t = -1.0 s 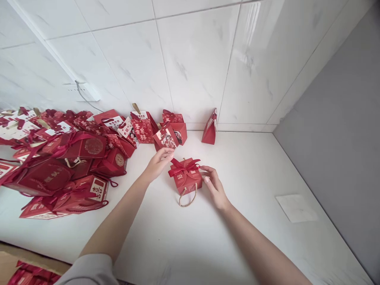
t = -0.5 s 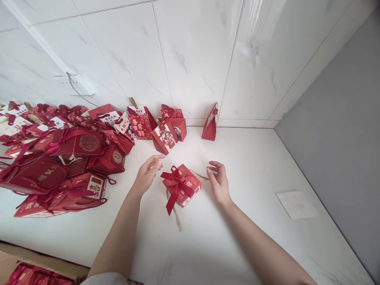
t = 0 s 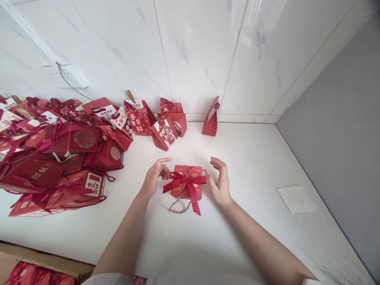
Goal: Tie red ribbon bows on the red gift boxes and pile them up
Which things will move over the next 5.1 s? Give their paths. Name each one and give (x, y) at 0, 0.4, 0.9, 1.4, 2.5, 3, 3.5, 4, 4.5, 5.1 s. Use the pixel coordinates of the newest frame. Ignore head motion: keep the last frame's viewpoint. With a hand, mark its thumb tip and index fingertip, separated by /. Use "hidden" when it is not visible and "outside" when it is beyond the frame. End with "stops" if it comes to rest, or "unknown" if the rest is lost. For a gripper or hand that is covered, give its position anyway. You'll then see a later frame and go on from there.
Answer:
red gift box with ribbon bow and gold rope handles: (187, 181) (186, 182) (185, 167) (185, 165) (181, 172) (181, 171) (181, 172) (182, 172) (182, 171) (187, 170)
left hand: (161, 164)/(173, 161) (174, 174)/(173, 176) (175, 169)/(173, 175) (174, 168)/(172, 175) (164, 163)/(164, 170) (165, 166)/(163, 159) (172, 172)/(169, 160) (168, 169)/(167, 159) (175, 180)/(168, 155) (172, 178)/(177, 160)
right hand: (208, 173)/(211, 161) (206, 193)/(202, 174) (209, 174)/(210, 167) (186, 199)/(174, 192) (193, 191)/(190, 196) (195, 198)/(193, 198) (197, 183)/(194, 189) (200, 180)/(200, 188) (215, 166)/(210, 177) (213, 169)/(207, 160)

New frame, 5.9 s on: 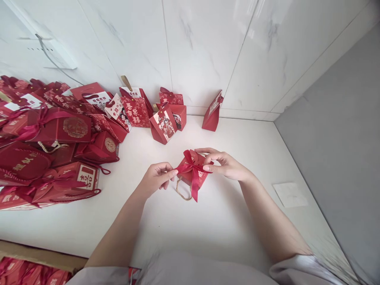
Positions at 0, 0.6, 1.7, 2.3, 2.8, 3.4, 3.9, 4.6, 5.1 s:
red gift box with ribbon bow and gold rope handles: (194, 169) (195, 168) (196, 169) (199, 169) (203, 172) stops
left hand: (178, 171)/(173, 178) (180, 173)/(174, 179) (176, 167)/(176, 178) (182, 172)/(180, 181) (183, 199)/(185, 199) (179, 160)/(176, 156) (206, 172)/(204, 169) (201, 169)/(202, 169) (200, 165)/(201, 166)
right hand: (205, 165)/(206, 171) (207, 161)/(209, 168) (207, 163)/(208, 172) (209, 161)/(211, 169) (215, 151)/(208, 164) (210, 168)/(211, 174) (213, 167)/(212, 178) (216, 151)/(220, 170) (214, 160)/(215, 168)

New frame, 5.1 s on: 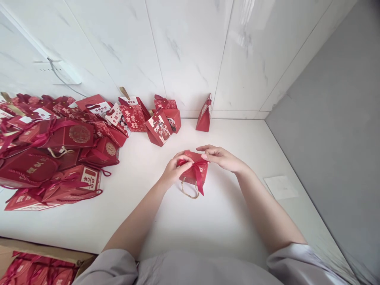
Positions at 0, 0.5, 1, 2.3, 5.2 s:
red gift box with ribbon bow and gold rope handles: (194, 168) (193, 167) (193, 166) (195, 165) (203, 145)
left hand: (191, 162)/(192, 163) (182, 156)/(180, 166) (183, 156)/(174, 167) (182, 158)/(174, 168) (187, 154)/(192, 143)
right hand: (202, 156)/(204, 164) (202, 157)/(199, 165) (201, 156)/(199, 164) (205, 155)/(206, 165) (213, 149)/(213, 138)

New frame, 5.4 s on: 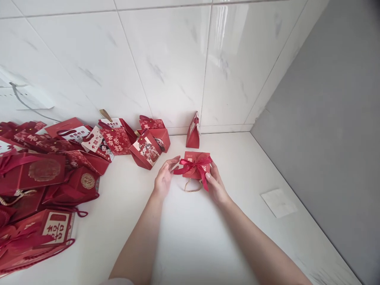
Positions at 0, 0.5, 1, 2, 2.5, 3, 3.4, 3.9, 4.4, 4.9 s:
red gift box with ribbon bow and gold rope handles: (196, 166) (186, 177) (188, 176) (193, 166) stops
left hand: (169, 166)/(178, 161) (176, 162)/(175, 165) (179, 162)/(175, 153) (194, 181)/(184, 155) (189, 182)/(183, 157) (190, 181)/(183, 158) (189, 180)/(183, 160) (190, 179)/(185, 161) (181, 170)/(186, 162) (181, 172)/(186, 163)
right hand: (207, 173)/(209, 158) (199, 184)/(198, 162) (200, 182)/(199, 162) (208, 170)/(204, 159) (209, 170)/(202, 162) (209, 170)/(203, 160) stops

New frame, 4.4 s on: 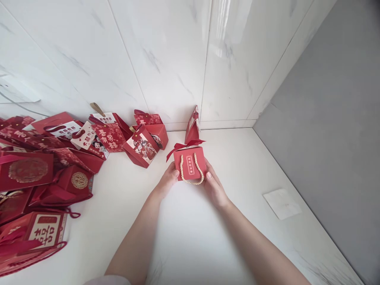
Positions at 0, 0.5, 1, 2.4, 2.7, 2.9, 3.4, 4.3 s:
left hand: (178, 169)/(184, 160) (179, 171)/(184, 162) (179, 174)/(184, 161) (174, 167)/(181, 158) (176, 169)/(183, 160) (170, 167)/(187, 170) stops
right hand: (208, 170)/(202, 157) (209, 169)/(203, 157) (211, 168)/(203, 157) (202, 174)/(199, 158) (204, 174)/(200, 157) (198, 182)/(200, 157) stops

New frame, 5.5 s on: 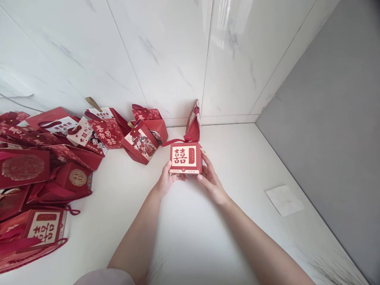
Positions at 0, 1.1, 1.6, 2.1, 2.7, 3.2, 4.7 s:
red gift box with ribbon bow and gold rope handles: (186, 158) (191, 158) (181, 155) (186, 155) (166, 149) (172, 150) (161, 156)
left hand: (171, 160)/(186, 164) (182, 168)/(171, 146) (173, 161)/(174, 151) (176, 162)/(180, 154) (155, 157)/(176, 157) (160, 156)/(183, 158) (160, 158)/(172, 164)
right hand: (199, 175)/(202, 153) (203, 172)/(200, 159) (195, 179)/(197, 158) (197, 176)/(200, 154) (194, 180)/(196, 160) (193, 181)/(194, 161) (191, 184)/(190, 167)

